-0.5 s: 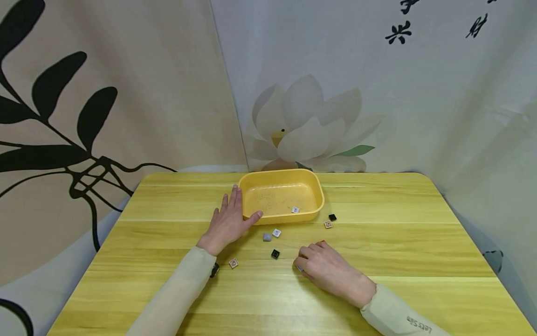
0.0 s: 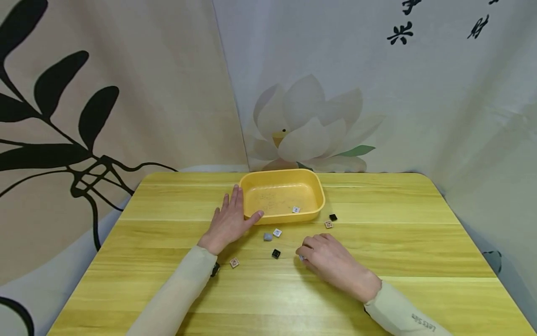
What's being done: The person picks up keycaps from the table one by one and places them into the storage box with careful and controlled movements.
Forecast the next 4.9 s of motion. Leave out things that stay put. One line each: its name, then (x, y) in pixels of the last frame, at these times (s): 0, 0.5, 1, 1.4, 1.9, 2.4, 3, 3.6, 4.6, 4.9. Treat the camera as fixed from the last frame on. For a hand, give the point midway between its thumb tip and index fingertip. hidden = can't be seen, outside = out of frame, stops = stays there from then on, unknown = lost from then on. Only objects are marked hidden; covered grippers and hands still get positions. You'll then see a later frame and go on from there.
white keycap: (301, 258) (308, 232) (315, 206) (315, 193) (307, 189) (305, 192) (305, 207) stops
right hand: (295, 257) (300, 233) (307, 208) (307, 195) (299, 191) (298, 193) (296, 192) (320, 185) (327, 210) (325, 213)

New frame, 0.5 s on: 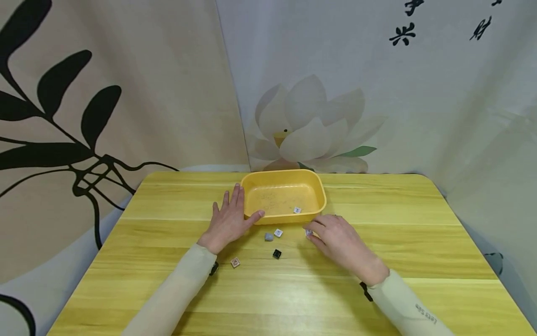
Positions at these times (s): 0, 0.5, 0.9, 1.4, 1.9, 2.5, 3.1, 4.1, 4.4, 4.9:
white keycap: (309, 232) (317, 207) (317, 194) (309, 189) (306, 193) (306, 207) stops
right hand: (301, 233) (308, 208) (308, 195) (300, 191) (299, 194) (297, 192) (321, 185) (328, 210) (326, 214) (325, 220)

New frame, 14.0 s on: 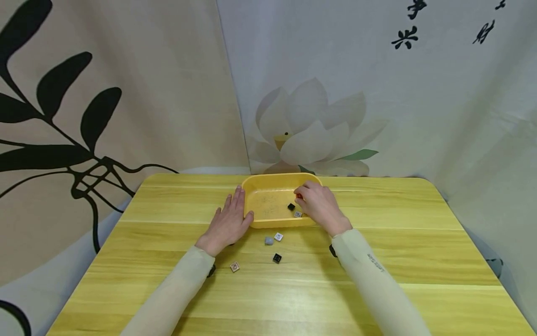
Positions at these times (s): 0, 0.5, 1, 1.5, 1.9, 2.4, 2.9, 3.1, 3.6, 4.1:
right hand: (291, 198) (287, 201) (288, 199) (298, 189) (312, 190) (322, 202) (320, 218) (319, 222) (320, 231) (323, 232)

